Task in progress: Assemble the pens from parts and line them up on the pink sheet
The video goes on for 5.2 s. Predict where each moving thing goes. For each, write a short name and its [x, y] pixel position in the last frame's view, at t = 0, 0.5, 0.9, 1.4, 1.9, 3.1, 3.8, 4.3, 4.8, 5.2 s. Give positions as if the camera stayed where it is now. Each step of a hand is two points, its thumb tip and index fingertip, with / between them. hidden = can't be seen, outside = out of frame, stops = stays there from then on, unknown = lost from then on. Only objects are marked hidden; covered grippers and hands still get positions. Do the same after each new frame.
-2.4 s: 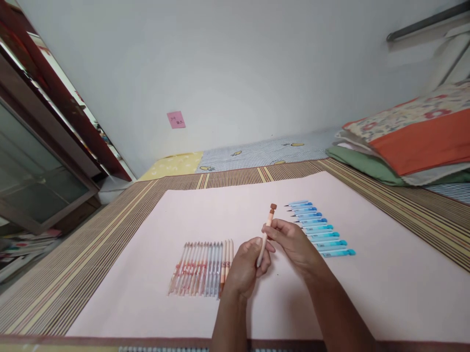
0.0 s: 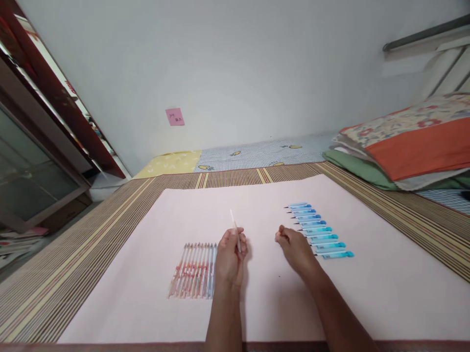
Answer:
cream pen front section with refill: [238, 240] [246, 238] [251, 236] [264, 242] [260, 240] [242, 238] [244, 238] [254, 243] [252, 242] [247, 238]
peach pen barrel with brown top: [278, 235] [289, 229] [284, 227] [282, 234] [284, 234] [264, 237] [264, 238] [267, 241] [264, 241] [267, 231]
left hand: [239, 228]/[241, 231] [251, 230]/[252, 236] [259, 233]/[260, 239] [273, 240]/[268, 247] [270, 240]/[265, 243] [253, 229]/[251, 240] [261, 233]/[256, 233] [271, 238]/[267, 238] [269, 238]/[265, 237] [264, 235]/[257, 232]
right hand: [278, 233]/[278, 239] [286, 228]/[284, 233] [276, 230]/[277, 232] [279, 231]/[277, 225] [282, 231]/[279, 233] [269, 237]/[268, 234] [267, 235]/[264, 236] [267, 234]/[258, 230] [267, 234]/[258, 230] [276, 228]/[274, 227]

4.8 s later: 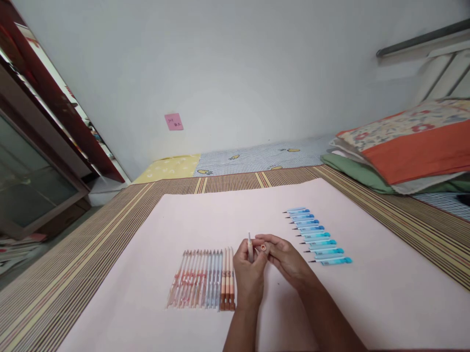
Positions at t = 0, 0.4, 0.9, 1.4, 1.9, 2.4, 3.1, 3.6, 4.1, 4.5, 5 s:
cream pen front section with refill: [250, 249] [246, 246] [211, 235] [215, 235] [192, 243] [180, 243] [228, 241] [263, 249] [266, 254] stops
peach pen barrel with brown top: [263, 248] [266, 238] [252, 242] [257, 245] [290, 234] [289, 234] [309, 223] [285, 231] [284, 237] [282, 236] [279, 232]
left hand: [267, 245]/[263, 245] [262, 243]/[256, 240] [214, 231]/[222, 231] [223, 232]/[224, 232] [192, 235]/[197, 232] [185, 240]/[181, 241] [231, 238]/[235, 238] [266, 249]/[266, 252] [271, 252]/[273, 255] [267, 248]/[279, 259] [271, 248]/[274, 256]
right hand: [265, 241]/[256, 237] [274, 235]/[273, 234] [256, 242]/[257, 246] [259, 244]/[257, 248] [293, 225]/[294, 226] [294, 224]/[294, 229] [310, 222]/[315, 221] [287, 226]/[288, 215] [281, 237]/[277, 220] [280, 239]/[276, 232] [273, 242]/[267, 239]

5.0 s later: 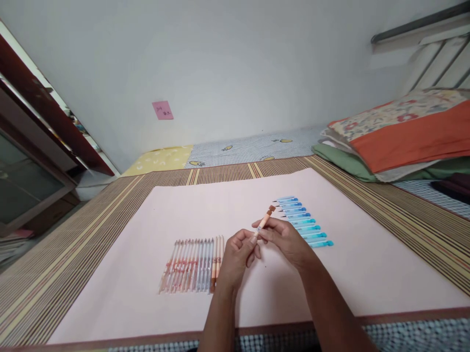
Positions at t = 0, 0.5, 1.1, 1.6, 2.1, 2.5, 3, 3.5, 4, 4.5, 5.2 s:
cream pen front section with refill: [253, 241] [252, 238] [254, 240] [255, 247] [253, 252] [256, 250] [257, 256] [256, 256] [255, 255] [260, 245] [236, 235]
peach pen barrel with brown top: [265, 219] [259, 216] [261, 218] [260, 218] [256, 218] [257, 218] [263, 227] [262, 227] [262, 228] [265, 230] [246, 249]
left hand: [257, 235]/[260, 242] [255, 233]/[258, 240] [257, 234]/[256, 242] [257, 233]/[265, 243] [257, 234]/[265, 243] [260, 234]/[261, 244] [260, 238]/[267, 249] [259, 239]/[266, 249] [258, 238]/[266, 248] [261, 240]/[262, 248] [204, 226]/[206, 227]
right hand: [259, 229]/[254, 226] [257, 226]/[250, 224] [254, 228]/[250, 228] [254, 227]/[254, 233] [251, 227]/[252, 236] [255, 221]/[255, 231] [273, 210]/[262, 212] [270, 213]/[261, 212] [269, 213]/[262, 215] [264, 219]/[265, 215] [246, 257]/[252, 258]

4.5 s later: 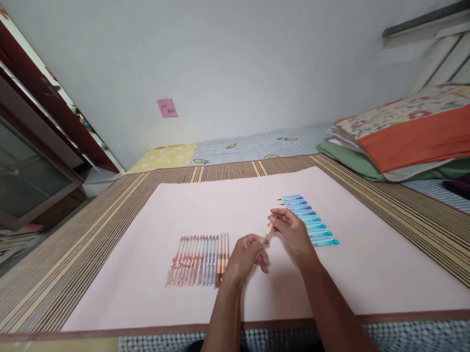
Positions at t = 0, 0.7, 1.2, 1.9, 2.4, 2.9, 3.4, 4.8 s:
cream pen front section with refill: [265, 242] [241, 232] [236, 242] [231, 245] stops
peach pen barrel with brown top: [270, 227] [251, 245] [241, 259] [234, 271] stops
left hand: [267, 237]/[267, 245] [210, 222]/[211, 224] [206, 225]/[206, 224] [208, 224]/[208, 224] [208, 225]/[210, 224] [208, 225]/[209, 224] [189, 240]/[193, 242] outside
right hand: [270, 216]/[270, 212] [251, 253]/[257, 254] [239, 267]/[244, 257] [239, 282]/[234, 274] [240, 282]/[234, 285] [242, 283]/[238, 279] [278, 287]/[284, 296] outside

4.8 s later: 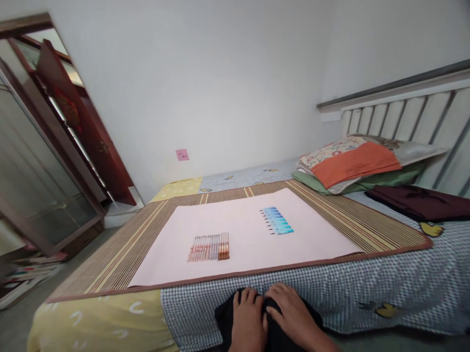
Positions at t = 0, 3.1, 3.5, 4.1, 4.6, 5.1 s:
pale blue pen grip: hidden [273, 233] [270, 232] [240, 266] [237, 263] [235, 263]
white pen refill with dark tip: [278, 234] [278, 234] [278, 234] [278, 234] [268, 235] [254, 237]
right hand: [271, 309]/[264, 301] [285, 236]/[281, 236] [277, 234]/[272, 234] [258, 252]/[253, 253] [266, 235]/[268, 233] [253, 237]/[251, 239]

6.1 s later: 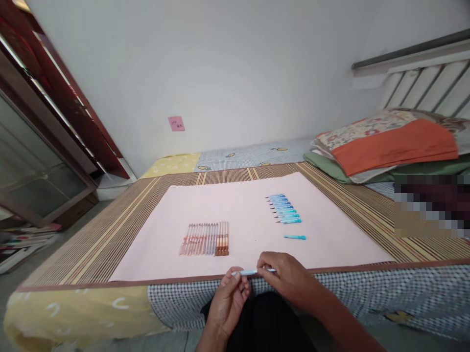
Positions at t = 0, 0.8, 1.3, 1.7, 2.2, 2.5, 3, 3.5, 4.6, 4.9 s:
pale blue pen grip: [246, 273] [241, 281] [238, 269] [234, 274] [238, 265] [240, 269] [242, 271] [244, 276] [247, 279] [247, 280]
white pen refill with dark tip: [263, 271] [249, 281] [246, 264] [239, 270] [244, 258] [249, 262] [250, 265] hidden hidden hidden
turquoise pen barrel: [295, 238] [295, 238] [295, 238] [293, 238] [275, 256] [271, 261] [273, 265] [268, 269] [274, 268] [272, 268]
left hand: [241, 273]/[240, 273] [248, 282]/[246, 281] [234, 273]/[234, 271] [229, 275]/[231, 276] [233, 270]/[233, 269] [236, 272]/[235, 272] [237, 274]/[236, 274] [243, 277]/[243, 280] [249, 278]/[248, 281] [250, 279]/[248, 280]
right hand: [262, 269]/[262, 277] [244, 262]/[243, 273] [263, 248]/[251, 253] [299, 240]/[295, 237] [276, 257]/[275, 258] [272, 261]/[269, 261] [273, 266]/[271, 264] [269, 267]/[267, 266] [261, 274]/[260, 269] [255, 272]/[260, 276]

